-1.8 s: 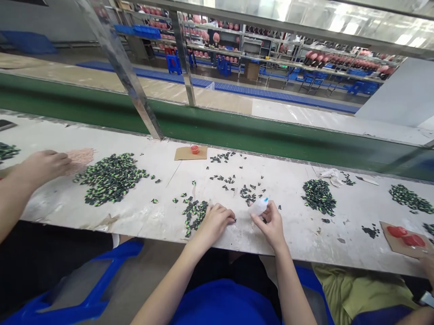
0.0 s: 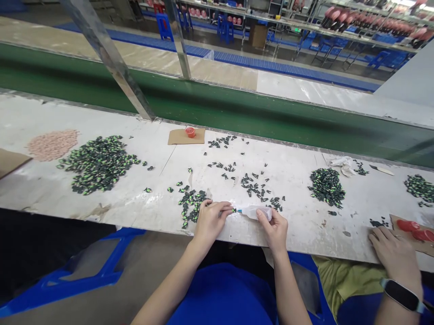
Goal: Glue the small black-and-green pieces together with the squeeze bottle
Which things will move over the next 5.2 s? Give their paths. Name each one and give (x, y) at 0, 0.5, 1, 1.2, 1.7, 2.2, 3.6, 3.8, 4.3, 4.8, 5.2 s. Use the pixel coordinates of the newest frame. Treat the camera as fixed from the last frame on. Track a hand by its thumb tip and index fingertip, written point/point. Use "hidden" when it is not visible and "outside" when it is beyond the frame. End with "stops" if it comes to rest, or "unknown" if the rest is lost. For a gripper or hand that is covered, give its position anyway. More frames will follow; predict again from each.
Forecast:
squeeze glue bottle with blue tip: (258, 213) (258, 214) (288, 193) (261, 196) (242, 196) (242, 196) (242, 196) (242, 196) (242, 196) (242, 196) (256, 198)
small black-and-green piece: (234, 210) (234, 210) (235, 211) (232, 212) (220, 212) (229, 210) (243, 218) (242, 221) (302, 206) hidden hidden
small black piece: hidden hidden hidden hidden hidden (268, 192) (246, 218) (245, 221) (303, 206) hidden hidden
left hand: (230, 208)/(232, 208) (230, 208)/(232, 209) (230, 208)/(232, 210) (228, 209)/(231, 210) (216, 213)/(214, 208) (227, 213)/(226, 209) (242, 221)/(238, 206) (243, 223)/(238, 212) (213, 206)/(220, 201) (204, 191)/(211, 191) (212, 190)/(218, 189)
right hand: (258, 210)/(259, 218) (259, 210)/(261, 221) (279, 200)/(290, 197) (250, 197)/(260, 187) (252, 199)/(258, 188) (268, 193)/(266, 193) (247, 221)/(246, 217) (247, 225)/(247, 220) (306, 206)/(306, 203) (234, 201)/(246, 184) (248, 202)/(258, 199)

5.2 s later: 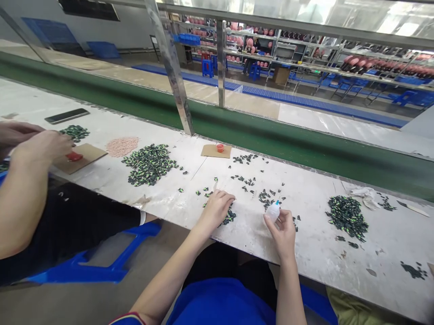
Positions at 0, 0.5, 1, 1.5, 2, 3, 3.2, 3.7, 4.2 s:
squeeze glue bottle with blue tip: (273, 212) (276, 229) (270, 228) (269, 227) (269, 226) (257, 216) (262, 223) stops
small black-and-green piece: (233, 200) (245, 220) (246, 220) (246, 220) (246, 220) (244, 221) (246, 221) (245, 220) (258, 231)
small black piece: hidden hidden hidden hidden hidden hidden hidden (286, 237) (267, 236)
left hand: (232, 200)/(237, 201) (241, 221)/(247, 218) (241, 219)/(245, 218) (242, 220)/(245, 219) (242, 220)/(245, 219) (242, 221)/(244, 220) (242, 220)/(244, 222) (240, 220)/(241, 221) (253, 231)/(259, 230)
right hand: (265, 215)/(273, 215) (270, 226)/(271, 224) (268, 223)/(266, 230) (267, 221)/(265, 229) (267, 221)/(266, 231) (250, 221)/(260, 213) (250, 227)/(260, 218) (287, 236)/(283, 237) (272, 241)/(264, 234)

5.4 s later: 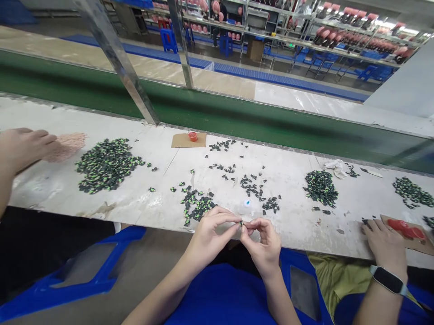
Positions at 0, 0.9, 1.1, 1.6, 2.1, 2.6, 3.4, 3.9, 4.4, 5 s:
squeeze glue bottle with blue tip: (246, 207) (246, 207) (246, 207) (246, 207) (255, 208) (267, 213) (256, 210) stops
small black-and-green piece: (241, 223) (240, 228) (248, 234) hidden hidden hidden hidden hidden hidden hidden
small black piece: (243, 223) (242, 228) (249, 234) hidden hidden hidden hidden hidden hidden hidden
left hand: (237, 225)/(243, 221) (235, 222)/(243, 226) (241, 228)/(251, 232) (207, 193)/(216, 197) (228, 209)/(232, 213) (230, 210)/(235, 208) stops
right hand: (244, 228)/(248, 226) (241, 229)/(245, 225) (249, 236)/(252, 230) (256, 211)/(266, 197) (245, 214)/(252, 212) (264, 207)/(264, 213) (254, 206)/(256, 215) (254, 206)/(256, 214) (255, 206)/(256, 215) (248, 213)/(262, 211)

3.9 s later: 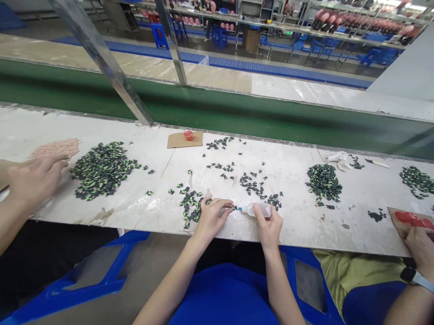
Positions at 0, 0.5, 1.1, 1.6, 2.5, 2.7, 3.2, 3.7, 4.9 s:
squeeze glue bottle with blue tip: (257, 209) (258, 210) (258, 209) (247, 207) stops
small black-and-green piece: (235, 208) (235, 208) (233, 208) (227, 208) (250, 218) (250, 220) (251, 221) (255, 222) hidden
small black piece: hidden hidden hidden hidden (264, 221) (253, 222) (253, 221) (257, 222) hidden
left hand: (231, 208)/(233, 206) (231, 208)/(233, 207) (230, 209)/(232, 206) (224, 207)/(225, 209) (245, 220)/(251, 216) (244, 218)/(251, 216) (249, 225)/(256, 219) (252, 225)/(258, 221) (214, 205)/(218, 203)
right hand: (255, 205)/(258, 213) (255, 205)/(258, 214) (249, 213)/(263, 210) (271, 209)/(273, 196) (267, 222)/(262, 223) (257, 221)/(254, 222) (254, 223)/(255, 228) (257, 226)/(258, 230) (300, 206)/(305, 200)

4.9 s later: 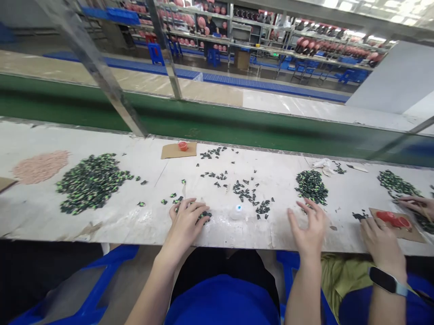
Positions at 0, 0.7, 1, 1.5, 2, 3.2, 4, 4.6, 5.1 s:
squeeze glue bottle with blue tip: (238, 212) (241, 222) (267, 223) (258, 221) (251, 216) (251, 217) (240, 214) (238, 211) (238, 211)
small black-and-green piece: hidden (212, 212) (215, 214) (229, 218) (229, 218) (229, 218) (228, 219) (227, 220) (232, 222)
left hand: (206, 213)/(210, 211) (205, 213)/(213, 210) (211, 215)/(210, 213) (225, 220)/(230, 213) (225, 220)/(228, 213) (225, 220)/(228, 215) (226, 219)/(228, 220) (223, 218)/(226, 219) (226, 225)/(232, 222)
right hand: (289, 209)/(293, 204) (227, 229)/(236, 214) (257, 226)/(259, 218) (255, 216)/(255, 221) (248, 213)/(250, 220) (248, 212)/(250, 221) (232, 216)/(246, 210) (273, 199)/(272, 201) (269, 212)/(266, 211)

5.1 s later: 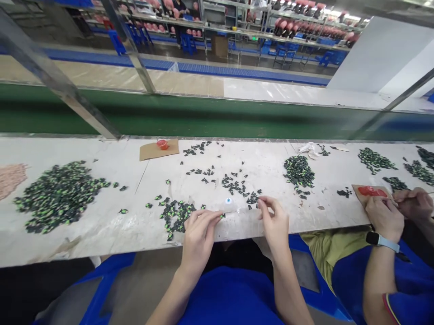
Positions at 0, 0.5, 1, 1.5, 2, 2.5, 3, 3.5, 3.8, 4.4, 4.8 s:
small black-and-green piece: (223, 215) (226, 218) (226, 227) (227, 230) hidden hidden hidden hidden hidden hidden hidden
small black piece: (258, 199) (229, 218) (228, 225) (229, 229) hidden hidden hidden hidden hidden hidden hidden
small black-and-green piece: hidden (201, 206) (201, 206) (201, 206) (201, 206) (201, 206) (201, 206) (203, 205) (211, 207) stops
left hand: (216, 219)/(223, 215) (219, 220)/(228, 216) (220, 223)/(229, 224) (222, 227)/(233, 228) (182, 211)/(179, 202) (130, 227)/(121, 227) (162, 204)/(153, 205) (203, 207)/(205, 207) (208, 208)/(212, 207) stops
right hand: (259, 200)/(256, 199) (230, 221)/(227, 220) (228, 229)/(231, 215) (228, 232)/(235, 223) (286, 189)/(296, 183) (182, 259)/(168, 261) (190, 280)/(178, 291) (223, 206)/(230, 200) (233, 212)/(238, 206) (237, 202)/(240, 212) (236, 202)/(239, 212)

